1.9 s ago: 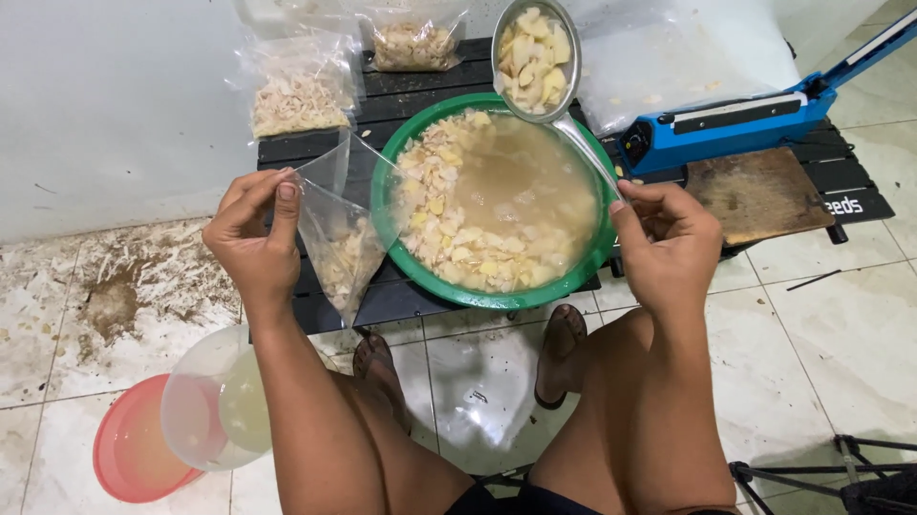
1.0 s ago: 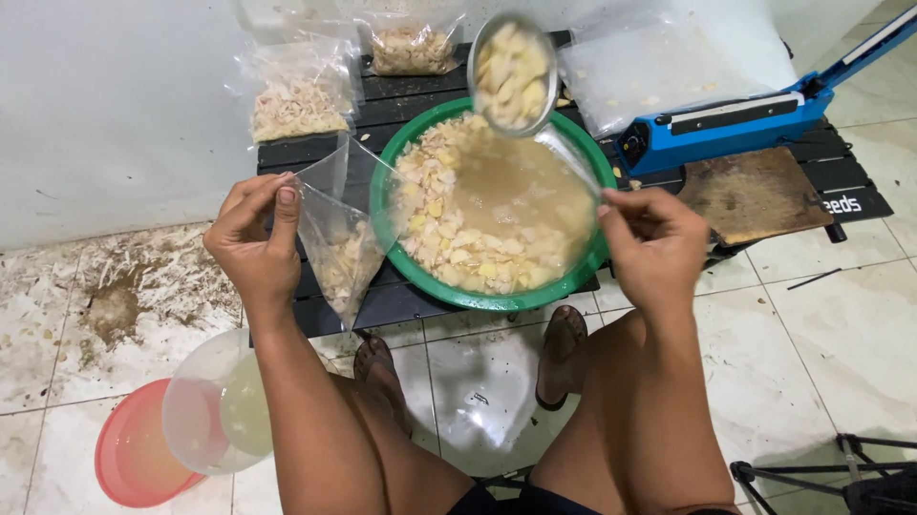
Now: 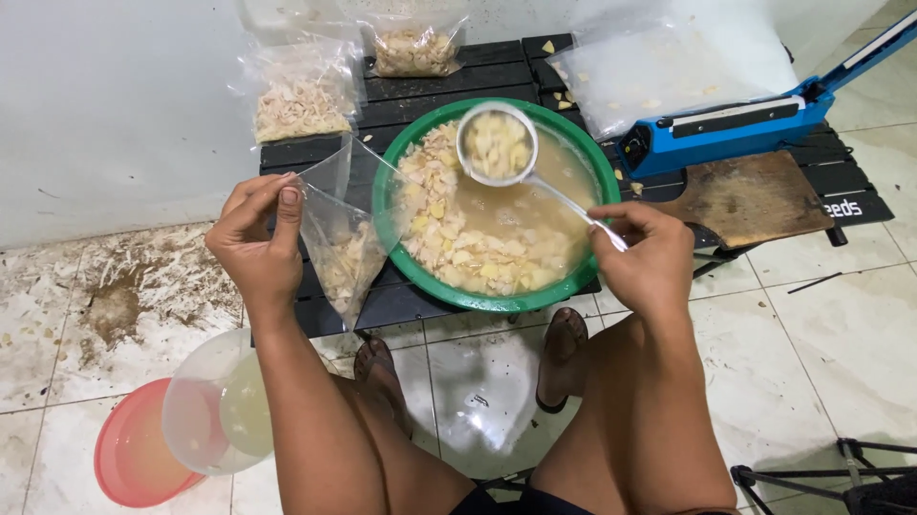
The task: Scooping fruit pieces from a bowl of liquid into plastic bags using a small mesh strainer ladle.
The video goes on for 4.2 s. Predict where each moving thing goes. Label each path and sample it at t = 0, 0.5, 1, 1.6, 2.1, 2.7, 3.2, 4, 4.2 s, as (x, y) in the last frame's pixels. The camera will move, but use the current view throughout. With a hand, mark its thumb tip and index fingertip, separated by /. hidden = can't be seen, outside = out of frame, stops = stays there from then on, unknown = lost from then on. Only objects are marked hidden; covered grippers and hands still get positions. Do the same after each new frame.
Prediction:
metal mesh strainer ladle: (506, 150) (509, 121) (526, 85) (505, 115) (503, 145) (510, 122) (543, 75) (516, 130) (534, 83)
right hand: (600, 230)/(591, 212) (604, 221)/(601, 200) (617, 211)/(616, 190) (601, 223)/(602, 203) (601, 230)/(600, 212) (611, 225)/(610, 204) (629, 210)/(632, 189) (620, 218)/(615, 206) (625, 210)/(622, 193)

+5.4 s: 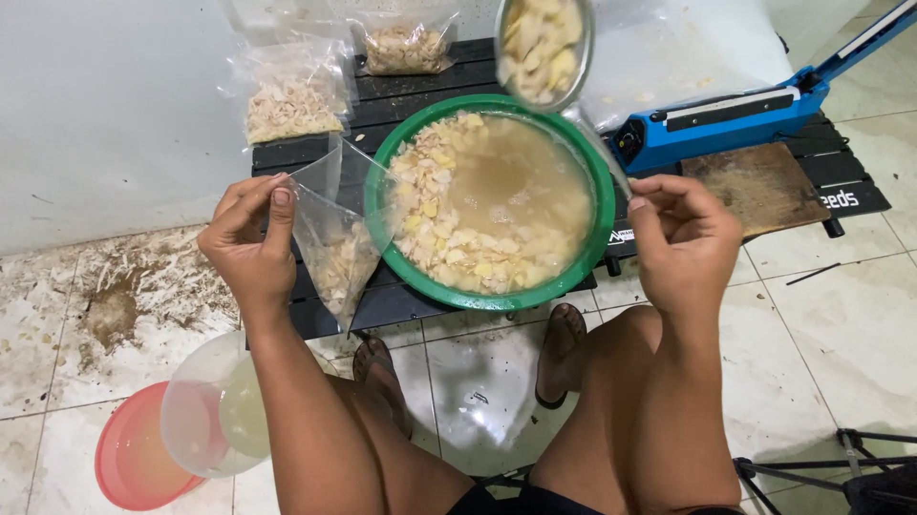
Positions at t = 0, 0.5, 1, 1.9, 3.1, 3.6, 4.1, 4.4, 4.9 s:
metal mesh strainer ladle: (549, 63) (522, 88) (507, 130) (502, 123) (550, 67) (535, 77) (434, 128) (353, 179) (342, 222)
open clear plastic bag of fruit pieces: (337, 236) (337, 234) (336, 236) (336, 236) (337, 236) (335, 238) (325, 236) (317, 249) (313, 250)
left hand: (284, 184)/(283, 177) (285, 183)/(283, 175) (281, 184)/(281, 176) (282, 185)/(281, 178) (282, 187)/(283, 179) (280, 189)/(281, 183) (271, 191)/(275, 183) stops
right hand: (635, 199)/(634, 181) (630, 208)/(619, 191) (611, 217)/(605, 206) (613, 215)/(607, 200) (638, 194)/(630, 189) (626, 199)/(622, 188) (575, 191)/(578, 184) (500, 176)/(499, 168) (453, 185)/(432, 184)

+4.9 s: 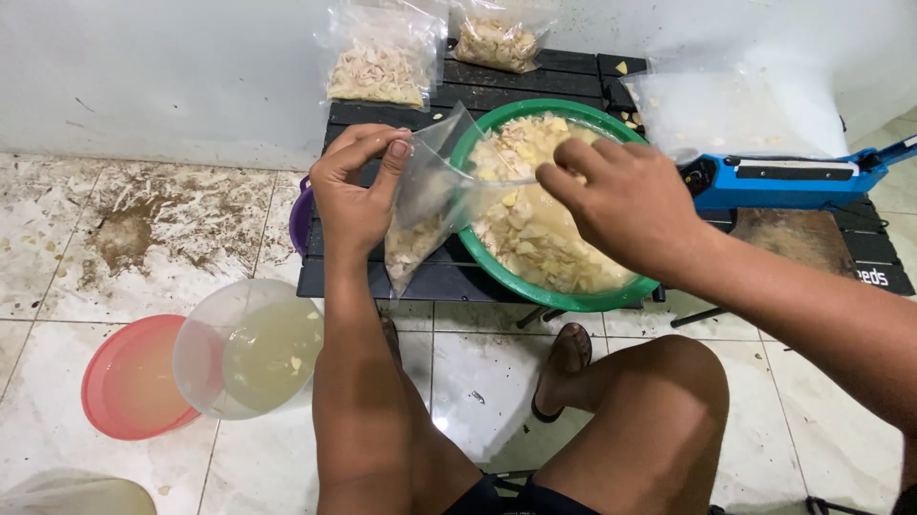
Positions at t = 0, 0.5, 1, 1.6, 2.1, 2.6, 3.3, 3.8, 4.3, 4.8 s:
metal mesh strainer ladle: (450, 186) (458, 190) (457, 188) (385, 133) (397, 134) (445, 110) (416, 154) (392, 170) (340, 167) (325, 191)
open clear plastic bag of fruit pieces: (427, 205) (427, 214) (430, 210) (388, 203) (409, 192) (369, 194) (383, 187) (370, 199) (342, 203) (334, 200)
left hand: (405, 140)/(409, 135) (427, 145)/(434, 149) (424, 140)/(434, 143) (326, 139)/(325, 133) (408, 177)/(398, 180) (294, 156)/(297, 160) (331, 141)/(333, 144) (288, 136)/(294, 140) (258, 149)/(260, 146) (279, 141)/(285, 136)
right hand: (568, 174)/(549, 168) (587, 208)/(577, 211) (591, 212)/(578, 211) (534, 143)/(517, 140) (554, 109)/(515, 121) (629, 82)/(563, 76) (584, 15)/(525, 34) (546, 36)/(480, 46) (496, 48)/(498, 102) (442, 179)/(453, 205)

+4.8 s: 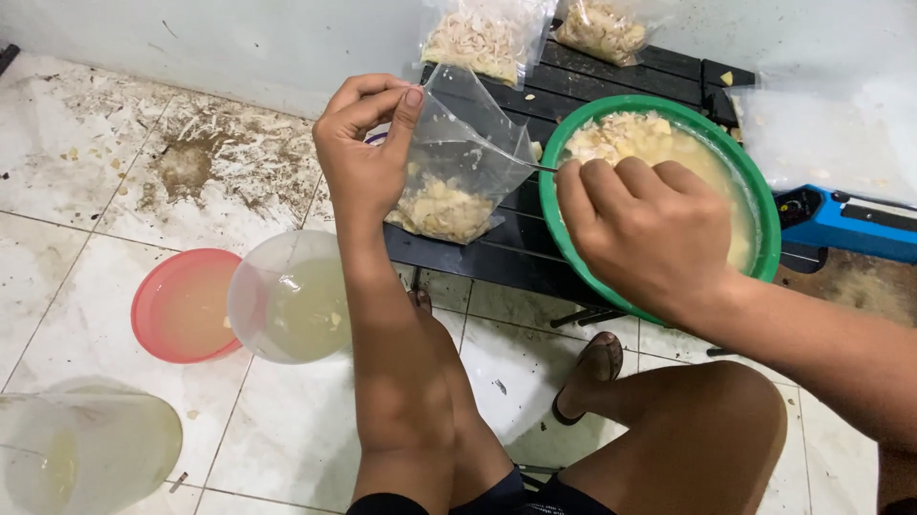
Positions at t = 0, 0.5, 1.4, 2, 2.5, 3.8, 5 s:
metal mesh strainer ladle: (458, 152) (456, 143) (444, 181) (507, 100) (699, 122) (692, 188) (685, 201)
open clear plastic bag of fruit pieces: (454, 163) (456, 157) (455, 160) (461, 160) (467, 157) (519, 190) (542, 182)
left hand: (418, 92)/(420, 89) (409, 91)/(411, 84) (410, 94)/(415, 92) (398, 89)/(403, 93) (407, 91)/(410, 91) (562, 71)/(560, 95) (562, 74)/(566, 69)
right hand: (588, 160)/(589, 190) (595, 115)/(629, 149) (550, 98)/(578, 127) (695, 67)/(710, 77) (845, 190)/(854, 196) (808, 227)/(812, 237) (779, 254)/(787, 255)

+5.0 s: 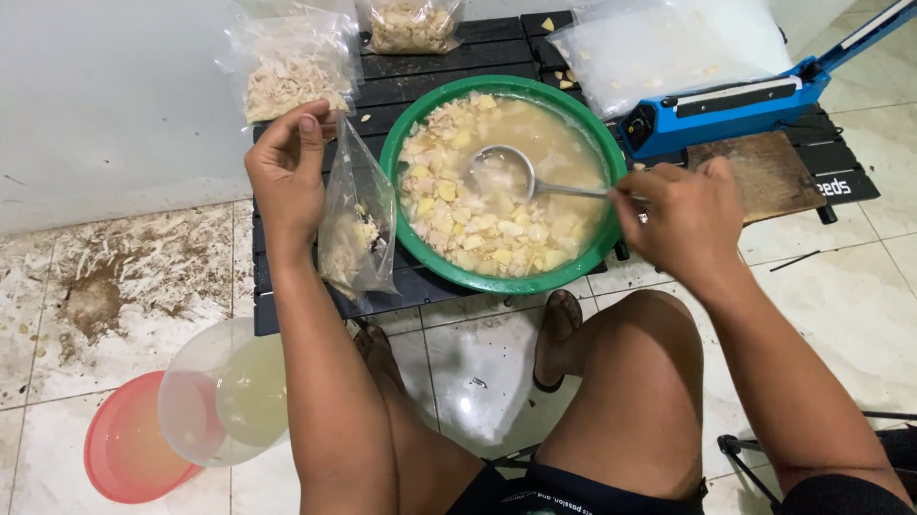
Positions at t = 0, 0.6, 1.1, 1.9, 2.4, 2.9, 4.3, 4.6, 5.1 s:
metal mesh strainer ladle: (507, 176) (504, 189) (513, 176) (528, 182) stops
open clear plastic bag of fruit pieces: (357, 219) (357, 219) (357, 219) (335, 220) (291, 246) (369, 166) (528, 179) (492, 193) (487, 223)
left hand: (313, 118)/(327, 107) (288, 116)/(305, 107) (295, 124)/(306, 113) (256, 139)/(270, 143) (80, 242)/(92, 233) (318, 258)/(310, 219) (367, 219)/(391, 239) (323, 203)/(354, 228) (359, 250)/(360, 247)
right hand: (610, 190)/(619, 187) (621, 206)/(621, 206) (626, 197)/(628, 195) (391, 296)/(384, 267) (347, 239)/(351, 244) (391, 80)/(420, 116) (665, 106)/(672, 124) (671, 149)/(672, 159) (555, 194)/(556, 201)

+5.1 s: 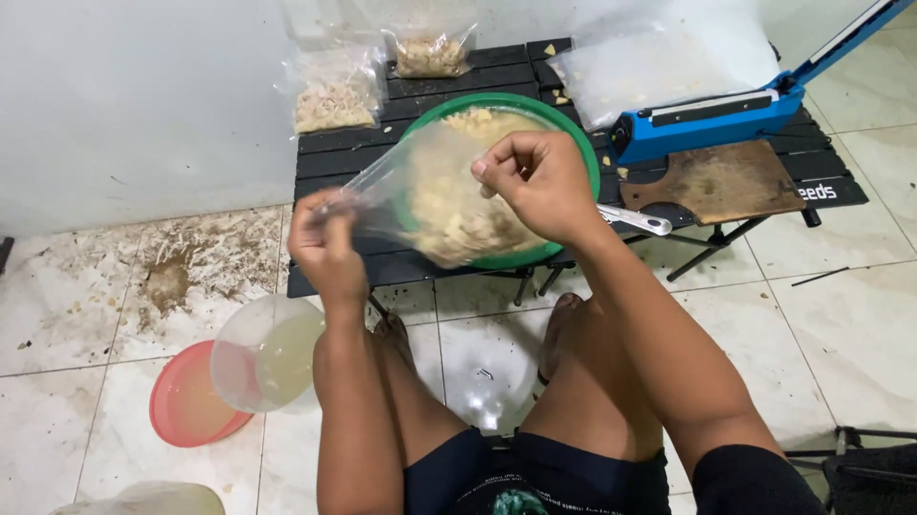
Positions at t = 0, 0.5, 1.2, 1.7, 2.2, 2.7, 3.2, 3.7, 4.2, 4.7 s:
metal mesh strainer ladle: (608, 213) (608, 213) (608, 213) (608, 213) (608, 213) (608, 213) (608, 213) (495, 154) (487, 143) (483, 136)
open clear plastic bag of fruit pieces: (441, 195) (376, 191) (383, 204) (381, 203) (363, 206) (358, 196) (370, 197) stops
left hand: (349, 211)/(348, 207) (304, 123)/(228, 80) (369, 129)/(346, 77) (356, 132)/(329, 83) (354, 178)/(353, 173) (310, 172)/(317, 169) (326, 169)/(335, 171) (343, 161)/(346, 165) (333, 168)/(335, 168) (336, 166)/(338, 166)
right hand: (481, 170)/(480, 174) (435, 214)/(427, 213) (374, 172)/(393, 171) (380, 165)/(380, 176) (356, 183)/(350, 183) (394, 163)/(386, 164) (546, 171)/(556, 157) (580, 201)/(586, 194) (588, 200)/(584, 188) (582, 197)/(578, 185)

